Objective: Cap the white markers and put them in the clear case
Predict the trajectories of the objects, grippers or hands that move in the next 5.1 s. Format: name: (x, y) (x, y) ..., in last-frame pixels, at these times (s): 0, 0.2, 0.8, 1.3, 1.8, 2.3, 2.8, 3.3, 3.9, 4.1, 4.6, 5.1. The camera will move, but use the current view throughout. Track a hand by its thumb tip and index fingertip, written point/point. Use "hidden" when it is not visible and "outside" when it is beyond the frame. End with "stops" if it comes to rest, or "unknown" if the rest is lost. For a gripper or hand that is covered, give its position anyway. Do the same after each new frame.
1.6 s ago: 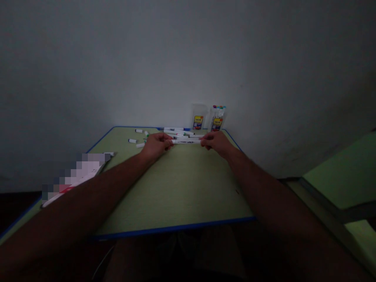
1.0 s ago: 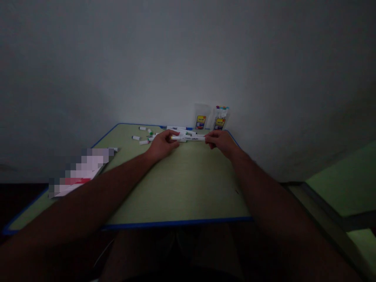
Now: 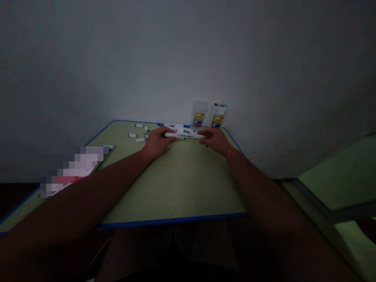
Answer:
white marker with cap: (184, 136) (185, 135) (185, 135) (185, 135) (185, 135) (186, 135) (187, 134) (188, 135) (190, 135) (191, 134) (202, 129) (223, 112)
left hand: (176, 139)/(174, 134) (176, 139)/(175, 134) (175, 139)/(175, 133) (175, 139)/(174, 133) (175, 139)/(174, 134) (175, 135)/(174, 134) (175, 136)/(175, 134) (175, 141)/(175, 138) (176, 142)/(178, 140) (176, 143)/(179, 139) (182, 152)/(184, 148) (183, 152)/(183, 147)
right hand: (199, 142)/(197, 135) (199, 141)/(198, 135) (199, 141)/(199, 136) (199, 135)/(201, 140) (201, 128)/(201, 142) (199, 135)/(198, 134) (201, 136)/(202, 133) (202, 133)/(203, 132) (203, 130)/(206, 128) (203, 128)/(206, 127) (216, 119)/(218, 120) (238, 97)/(240, 96)

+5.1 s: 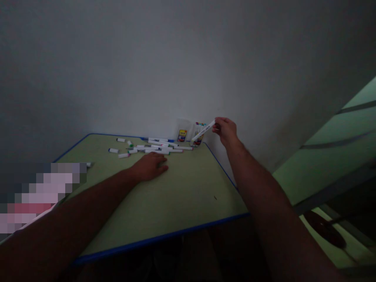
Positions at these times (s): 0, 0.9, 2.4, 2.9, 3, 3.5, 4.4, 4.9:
white marker with cap: (204, 131) (215, 115) (204, 128) (201, 133) stops
right hand: (216, 120)/(217, 119) (225, 103)/(226, 101) (208, 120)/(208, 119) (206, 126)/(206, 124) (206, 126)/(206, 125) (206, 126)/(206, 125) (204, 127)/(203, 125) (205, 127)/(203, 125)

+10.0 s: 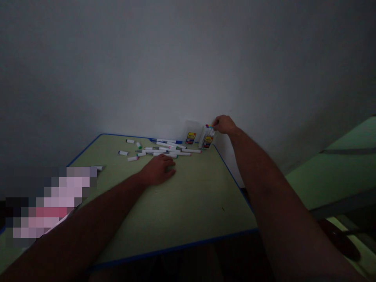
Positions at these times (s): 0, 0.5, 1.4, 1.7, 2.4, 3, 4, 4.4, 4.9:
uncapped white marker with green end: (169, 155) (169, 155) (169, 155) (169, 155) (168, 155) (168, 157) (176, 160) (178, 162) (179, 163)
white marker cap with green end: (133, 158) (133, 158) (133, 158) (133, 158) (139, 157) (143, 155) (153, 160) stops
left hand: (175, 170)/(176, 166) (175, 171)/(177, 167) (173, 171)/(174, 169) (172, 169)/(172, 167) (137, 151)/(139, 147) (142, 154)/(141, 152) (152, 160)/(152, 157) (155, 162)/(156, 158) (153, 163)/(155, 160)
right hand: (215, 129)/(214, 126) (214, 127)/(214, 126) (188, 150)/(186, 150) (187, 152)/(186, 153) (180, 159)/(177, 153) (178, 162)/(173, 157) (182, 163)/(179, 160) (182, 162)/(182, 163) (186, 165)/(184, 162)

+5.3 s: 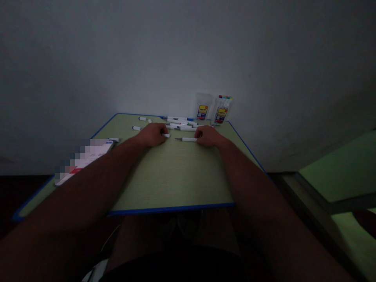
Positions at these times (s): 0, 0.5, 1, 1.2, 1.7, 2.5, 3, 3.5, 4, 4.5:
uncapped white marker with green end: (191, 139) (191, 140) (191, 141) (191, 140) (192, 141) (190, 136) (196, 126) (198, 128) stops
left hand: (164, 138)/(167, 135) (165, 138)/(168, 134) (164, 138)/(168, 135) (165, 139)/(168, 135) (166, 137)/(167, 135) (168, 136)/(170, 131) (171, 133)/(172, 128) stops
right hand: (199, 140)/(196, 139) (196, 138)/(195, 139) (198, 143)/(195, 140) (201, 139)/(197, 137) (202, 134)/(199, 135) (199, 139)/(197, 138) (197, 134)/(195, 128) (196, 132)/(197, 130) (197, 133)/(194, 129) (199, 133)/(195, 122)

